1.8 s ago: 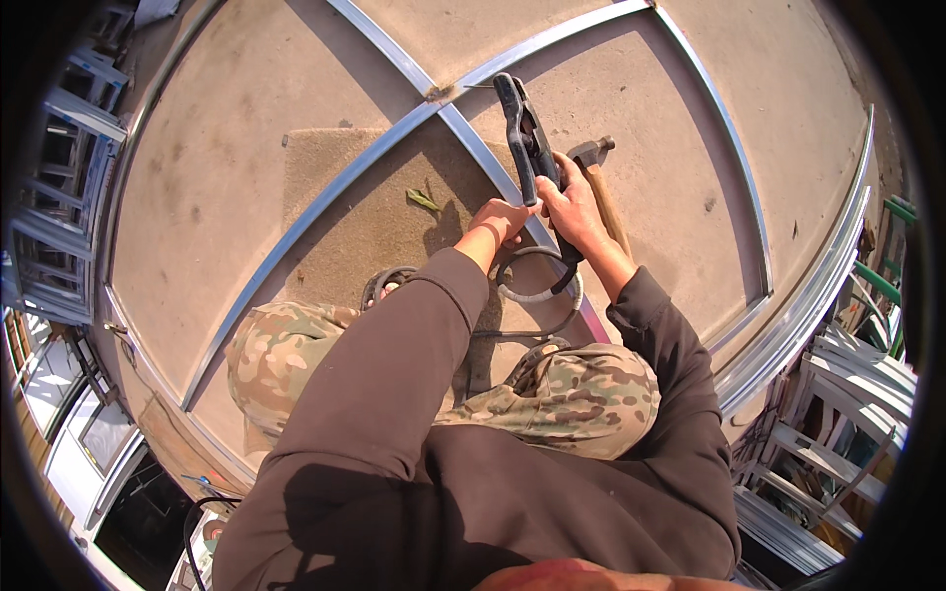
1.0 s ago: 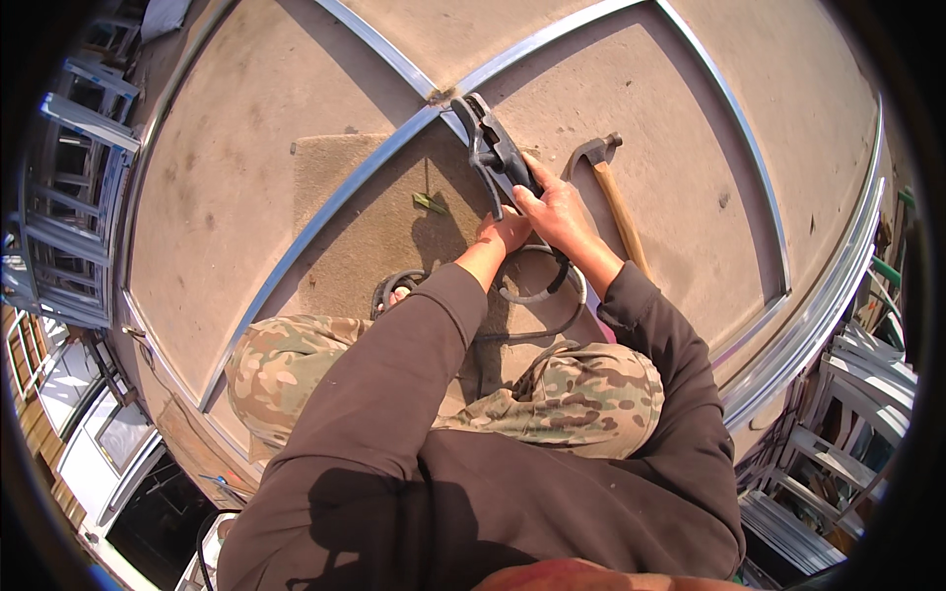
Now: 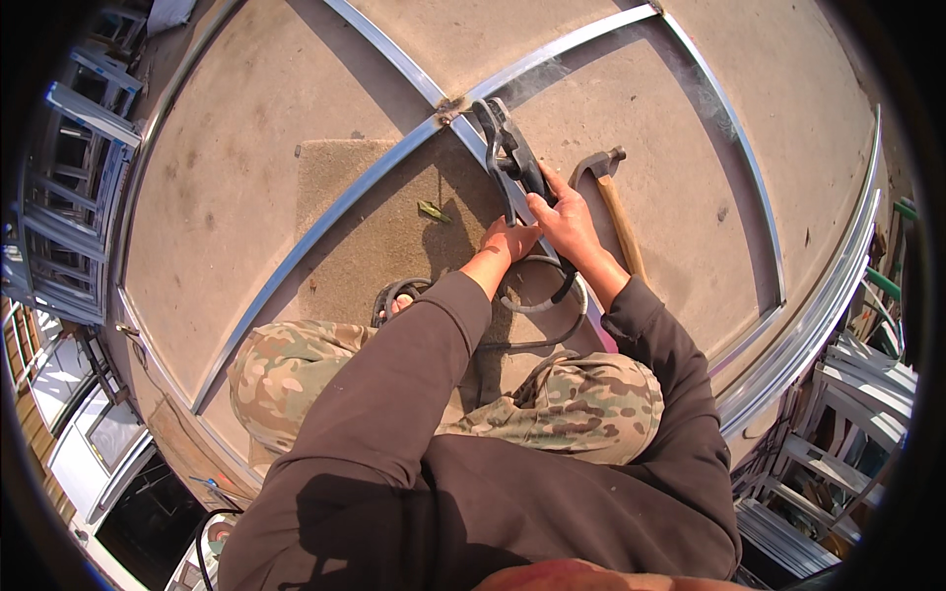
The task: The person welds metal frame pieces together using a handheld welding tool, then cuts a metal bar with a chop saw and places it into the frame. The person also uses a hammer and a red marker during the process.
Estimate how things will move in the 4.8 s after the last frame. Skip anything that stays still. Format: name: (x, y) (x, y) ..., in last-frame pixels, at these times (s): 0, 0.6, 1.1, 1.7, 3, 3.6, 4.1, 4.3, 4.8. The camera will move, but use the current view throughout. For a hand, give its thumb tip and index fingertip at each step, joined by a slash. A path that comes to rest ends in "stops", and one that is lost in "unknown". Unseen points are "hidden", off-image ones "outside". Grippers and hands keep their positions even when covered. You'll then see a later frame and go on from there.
black welding electrode holder: (525, 165) (525, 166) (524, 162) (530, 159) (529, 170) (543, 205) (530, 170) stops
left hand: (542, 225)/(520, 230) (550, 230)/(530, 225) (546, 233)/(515, 221) (548, 230)/(525, 234) (257, 51)/(380, 29) (346, 38)/(564, 77) (258, 29)/outside (300, 26)/(504, 9) (262, 25)/outside

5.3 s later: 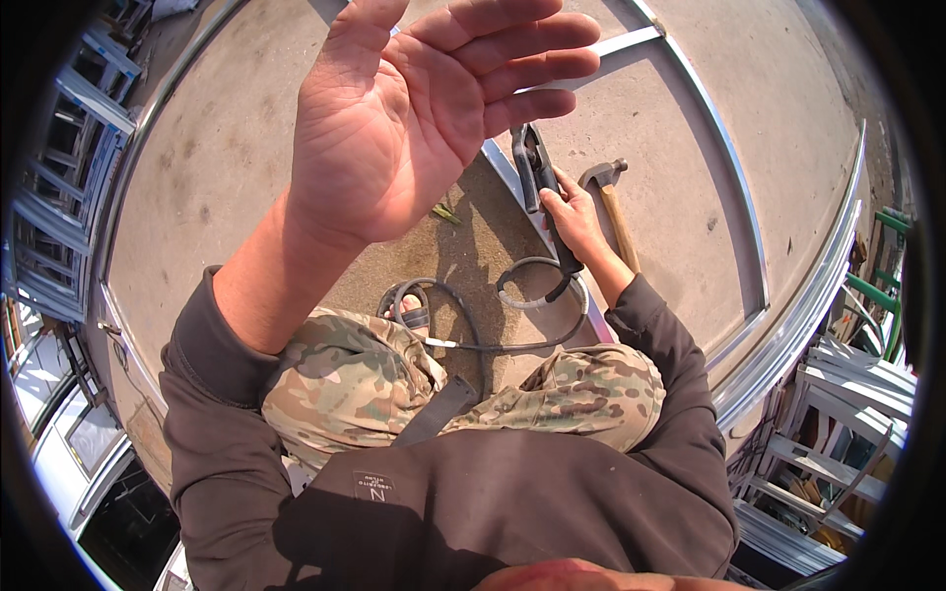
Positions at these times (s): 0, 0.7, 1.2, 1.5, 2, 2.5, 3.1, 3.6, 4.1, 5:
black welding electrode holder: (542, 174) (541, 176) (534, 174) (531, 176) (533, 176) (523, 163) (526, 162) (522, 164) (531, 158) (531, 172)
left hand: outside outside/(547, 8) outside outside outside outside outside outside outside outside

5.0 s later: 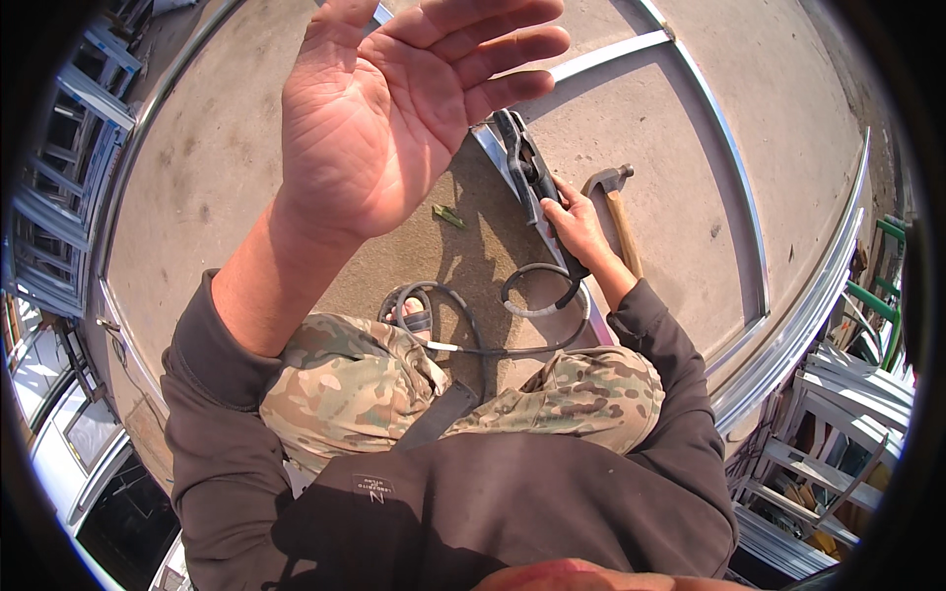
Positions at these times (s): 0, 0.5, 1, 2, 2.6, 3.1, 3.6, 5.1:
black welding electrode holder: (535, 174) (536, 174) (535, 173) (559, 126) (516, 172) (518, 164) stops
right hand: (544, 204)/(544, 176) (543, 201)/(544, 173) (544, 202)/(544, 173) (560, 164)/(577, 133) (543, 189)/(534, 156) (543, 180)/(536, 151) stops

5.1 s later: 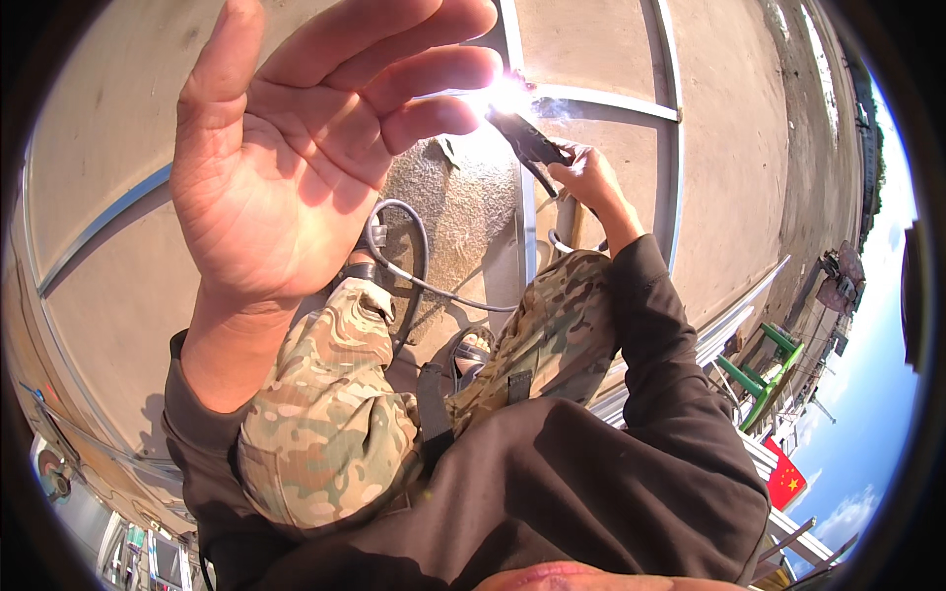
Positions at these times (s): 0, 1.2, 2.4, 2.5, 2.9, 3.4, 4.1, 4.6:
black welding electrode holder: (532, 142) (536, 164) (574, 193) (590, 213) (547, 187) (485, 156) (491, 161) (469, 154)
left hand: (206, 36)/outside (528, 468)/(537, 433) (456, 433)/(431, 406) (457, 484)/(433, 461) (483, 563)/(460, 546) (458, 570)/(432, 555) (460, 579)/(431, 568) (453, 573)/(424, 564)
right hand: (553, 165)/(554, 140) (525, 151)/(533, 144) (568, 188)/(560, 181) (593, 206)/(576, 195) (568, 187)/(553, 186) (512, 153)/(504, 157) (521, 152)/(515, 162) (504, 147)/(498, 150)

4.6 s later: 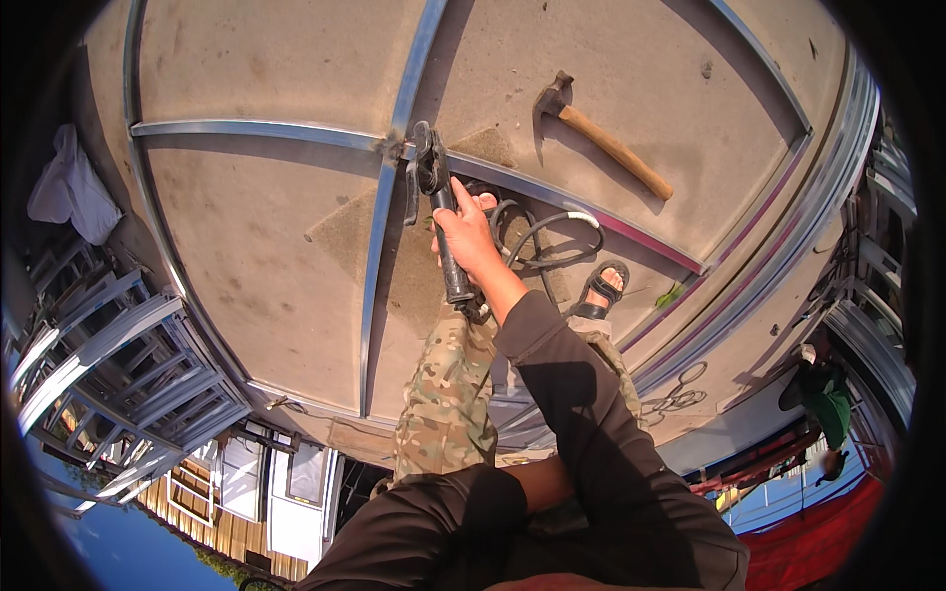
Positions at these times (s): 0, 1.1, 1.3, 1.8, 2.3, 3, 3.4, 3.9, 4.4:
black welding electrode holder: (442, 207) (602, 328) (575, 394) (446, 485) (399, 467) (431, 403) (442, 404) stops
left hand: (556, 489)/(554, 480) (609, 445)/(603, 436) (579, 445)/(571, 430) (527, 476)/(540, 466) (477, 467)/(470, 454) (528, 478)/(529, 470) (520, 470)/(521, 453) (498, 496)/(508, 479) (444, 534)/(448, 525)
right hand: (437, 214)/(450, 178) (597, 311)/(594, 325) (577, 378)/(580, 380) (481, 449)/(491, 446) (422, 435)/(428, 438) (444, 373)/(448, 365) (447, 449)/(447, 436) (411, 491)/(392, 469) (364, 494)/(360, 479)

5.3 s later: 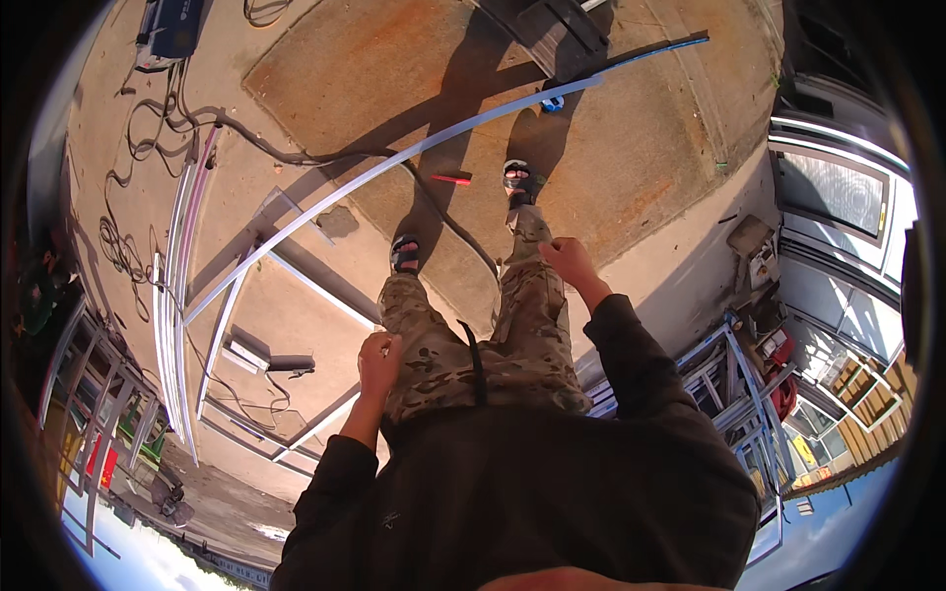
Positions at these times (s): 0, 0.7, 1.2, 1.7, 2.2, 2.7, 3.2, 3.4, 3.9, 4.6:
long square metal bar: (381, 167) (364, 187) (333, 255) (341, 265) (329, 222) (187, 341) (261, 493) (329, 499) (367, 491) (386, 477)
red marker: (451, 179) (451, 179) (451, 179) (451, 179) (451, 179) (456, 181) (466, 172) (463, 179) (293, 302) hidden
left hand: (394, 338)/(391, 340) (491, 265)/(493, 270) (390, 235)/(379, 255) (380, 249)/(361, 263) (368, 206)/(355, 196) (262, 357)/(257, 357) (294, 566)/(293, 556) (342, 556)/(332, 543) (357, 542)/(354, 537) (376, 549)/(369, 544)
right hand: (540, 250)/(550, 261) (467, 139)/(462, 126) (563, 206)/(573, 191) (587, 233)/(597, 216) (565, 148)/(559, 122) (472, 185)/(478, 177) (469, 179)/(474, 173) (460, 191)/(479, 184) (300, 322)/(321, 324) (259, 407)/(273, 408)

